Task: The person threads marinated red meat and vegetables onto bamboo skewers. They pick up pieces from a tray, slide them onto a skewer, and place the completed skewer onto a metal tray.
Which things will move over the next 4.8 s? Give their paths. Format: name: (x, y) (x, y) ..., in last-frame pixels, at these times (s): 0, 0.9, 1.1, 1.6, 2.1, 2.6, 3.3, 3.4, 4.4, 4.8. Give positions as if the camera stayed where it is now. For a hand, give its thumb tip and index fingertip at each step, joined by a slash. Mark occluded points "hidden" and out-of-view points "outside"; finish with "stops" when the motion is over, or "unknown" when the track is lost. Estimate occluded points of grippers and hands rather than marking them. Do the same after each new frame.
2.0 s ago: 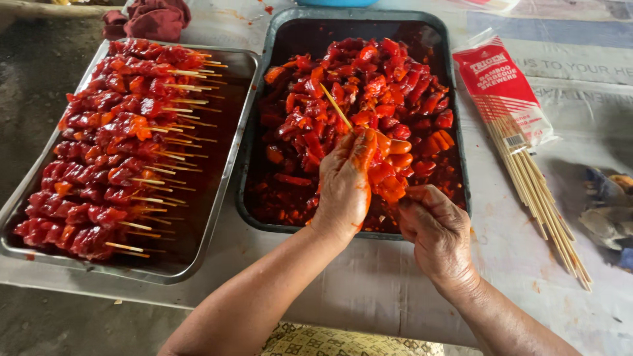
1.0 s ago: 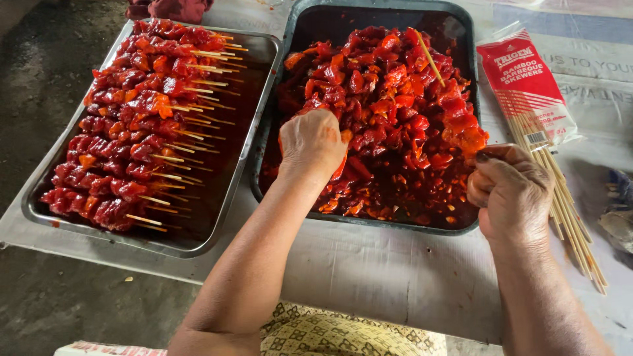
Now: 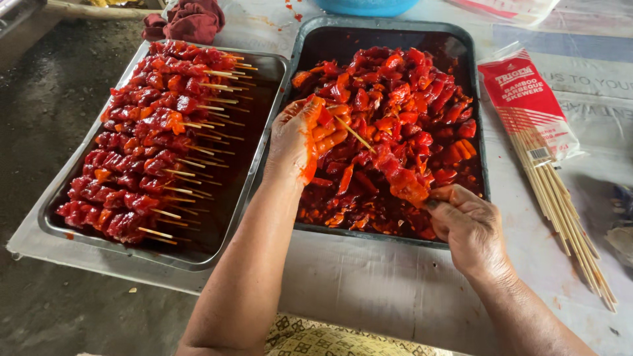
bamboo skewer with marinated meat: (394, 170) (390, 175) (390, 176) (389, 176) (386, 175) (384, 177) (374, 183) (373, 182) (370, 186) (384, 168)
marinated red meat piece: (322, 117) (315, 108) (320, 108) (329, 111) (323, 106) (325, 109) (321, 121) (324, 117) (325, 111) (339, 81)
left hand: (315, 99)/(327, 100) (322, 102)/(326, 95) (325, 104)/(329, 98) (327, 104)/(333, 101) (322, 100)/(328, 96) (324, 101)/(333, 98) (310, 89)/(328, 92) (312, 90)/(328, 97) (321, 101)/(337, 106) (355, 109)/(373, 122)
right hand: (437, 205)/(428, 201) (427, 206)/(422, 208) (426, 206)/(421, 207) (426, 206)/(418, 205) (423, 210)/(415, 211) (424, 212)/(412, 206) (410, 213)/(404, 213) (408, 213)/(403, 213) (405, 224)/(397, 220) (409, 211)/(403, 211)

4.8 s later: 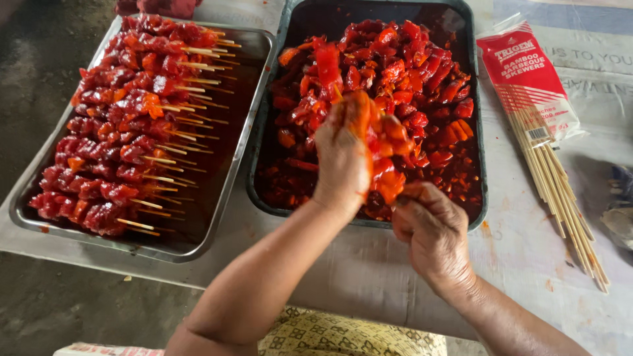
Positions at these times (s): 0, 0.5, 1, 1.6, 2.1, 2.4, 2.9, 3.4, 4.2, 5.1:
bamboo skewer with marinated meat: (378, 158) (363, 172) (365, 171) (387, 143) (474, 101) (475, 103) (446, 111) (415, 132) (383, 159) (380, 156)
marinated red meat piece: (328, 65) (308, 103) (343, 127) (370, 116) (462, 70) (464, 73) (434, 88) (401, 110) (367, 145) hidden
marinated red meat piece: hidden hidden hidden hidden hidden hidden (334, 121) (315, 103) (316, 105) (327, 111)
left hand: (345, 96)/(365, 110) (289, 74)/(312, 83) (326, 91)/(341, 99) (360, 107)/(374, 109) (342, 174)/(350, 179) (343, 175)/(348, 175) (335, 139)/(335, 134) (324, 106)/(326, 97) (307, 83)/(316, 87) (321, 90)/(328, 88)
right hand: (404, 203)/(398, 203) (402, 205)/(396, 207) (398, 205)/(391, 203) (431, 188)/(423, 182) (500, 154)/(497, 151) (502, 157)/(498, 153) (483, 166)/(475, 164) (462, 181)/(459, 172) (431, 195)/(428, 196) (425, 193)/(419, 193)

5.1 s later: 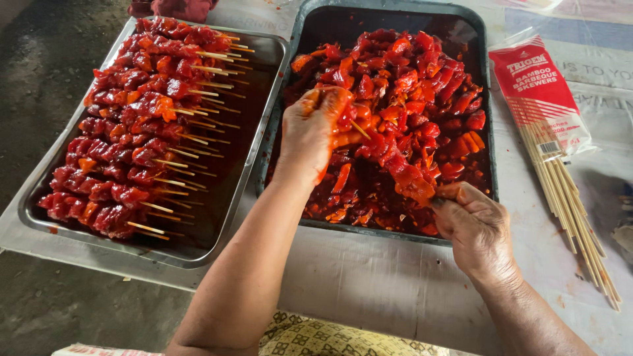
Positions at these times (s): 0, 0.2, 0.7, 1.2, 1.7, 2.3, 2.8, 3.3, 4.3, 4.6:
bamboo skewer with marinated meat: (395, 161) (396, 162) (395, 162) (409, 143) (498, 95) (520, 87) (540, 87) (520, 96) (426, 144) (396, 156)
marinated red meat piece: (343, 114) (345, 111) (355, 110) (384, 108) (485, 51) (507, 41) (530, 35) (507, 48) (403, 111) (371, 137)
marinated red meat piece: hidden hidden hidden hidden hidden hidden hidden (358, 95) (340, 111) (328, 108)
left hand: (339, 92)/(346, 90) (332, 87)/(343, 87) (343, 91)/(359, 95) (355, 97)/(366, 99) (372, 142)/(376, 130) (405, 161)/(410, 161) (438, 161)/(439, 162) (354, 105)/(361, 92) (337, 95)/(343, 93) (320, 89)/(330, 88)
right hand: (439, 201)/(433, 201) (439, 201)/(433, 200) (440, 206)/(432, 201) (455, 195)/(452, 190) (526, 163)/(522, 160) (544, 156)/(539, 156) (559, 155)/(557, 156) (549, 161)/(544, 161) (480, 198)/(475, 189) (454, 203)/(447, 201)

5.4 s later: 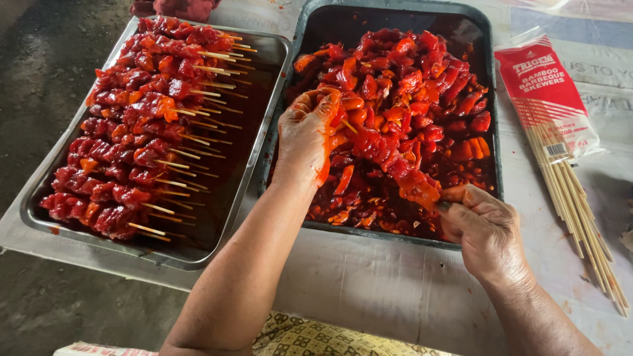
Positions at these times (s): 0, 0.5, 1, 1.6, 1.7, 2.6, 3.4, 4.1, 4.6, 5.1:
bamboo skewer with marinated meat: (392, 161) (393, 161) (404, 156) (393, 161) (389, 163) (386, 166) (392, 165) (392, 162) (408, 142) (383, 158)
marinated red meat piece: (333, 111) (326, 107) (365, 123) (355, 122) (349, 121) (334, 109) (347, 110) (364, 118) (384, 106) (356, 130)
left hand: (332, 93)/(337, 93) (312, 90)/(317, 86) (385, 131)/(381, 117) (370, 125)/(370, 117) (360, 121)/(358, 115) (325, 89)/(329, 91) (339, 95)/(343, 91) (357, 107)/(361, 99) (334, 101)/(344, 101) (311, 90)/(322, 79)
right hand: (454, 208)/(445, 208) (456, 205)/(446, 201) (454, 204)/(451, 197) (440, 206)/(432, 202) (437, 208)/(433, 207) (437, 209)/(430, 209) (437, 210)/(429, 206) (434, 212)/(425, 206) (455, 203)/(450, 194) (446, 213)/(433, 204)

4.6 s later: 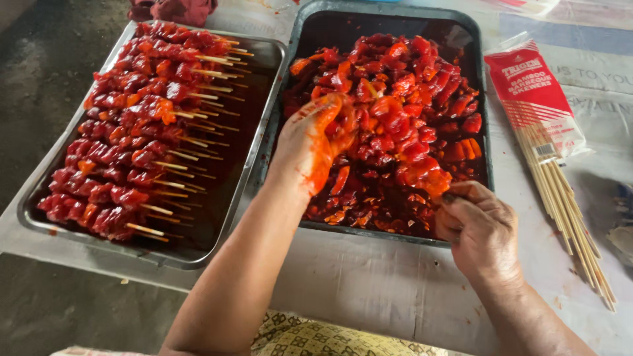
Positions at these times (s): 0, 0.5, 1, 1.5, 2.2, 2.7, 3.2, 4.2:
bamboo skewer with marinated meat: (408, 143) (379, 159) (376, 161) (379, 162) (378, 162) (380, 159) (381, 158) (98, 133)
marinated red meat piece: (384, 108) (356, 132) (353, 139) (354, 136) (351, 131) (351, 122) hidden hidden
left hand: (335, 103)/(345, 103) (313, 92)/(324, 81) (326, 92)/(338, 83) (332, 94)/(344, 84) (329, 92)/(354, 93) (326, 95)/(346, 86) (365, 153)/(366, 158) (349, 166)/(354, 156)
right hand: (452, 204)/(448, 195) (444, 214)/(431, 205) (436, 210)/(428, 208) (439, 211)/(426, 205) (437, 214)/(428, 206) (440, 210)/(431, 204) (455, 200)/(448, 191) (199, 134)/(205, 135)

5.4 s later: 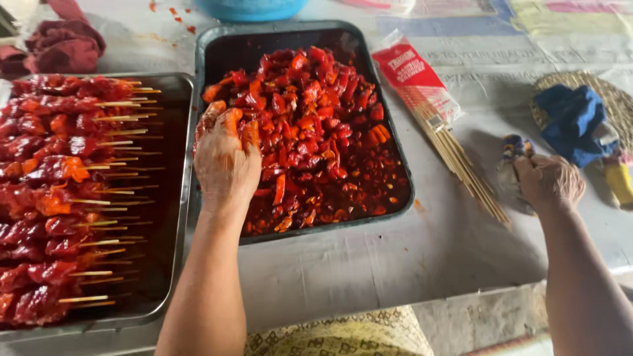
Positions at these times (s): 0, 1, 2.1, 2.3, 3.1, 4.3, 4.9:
bare bamboo skewer: hidden hidden (379, 102) (353, 133) (330, 156) (327, 158) (335, 167)
marinated orange-red meat piece: hidden (276, 172) (278, 114) (260, 116) (279, 122) (290, 123) (307, 129)
left hand: (253, 122)/(240, 111) (273, 174)/(267, 176) (271, 105)/(271, 100) (253, 103)/(261, 104) (269, 104)/(276, 102) (278, 107)/(294, 112) (295, 118)/(316, 122)
right hand: (520, 163)/(529, 168) (476, 171)/(483, 169) (408, 156)/(401, 146) (390, 169)/(383, 164) (376, 183)/(370, 177) (367, 187)/(358, 183) (366, 194)/(355, 187)

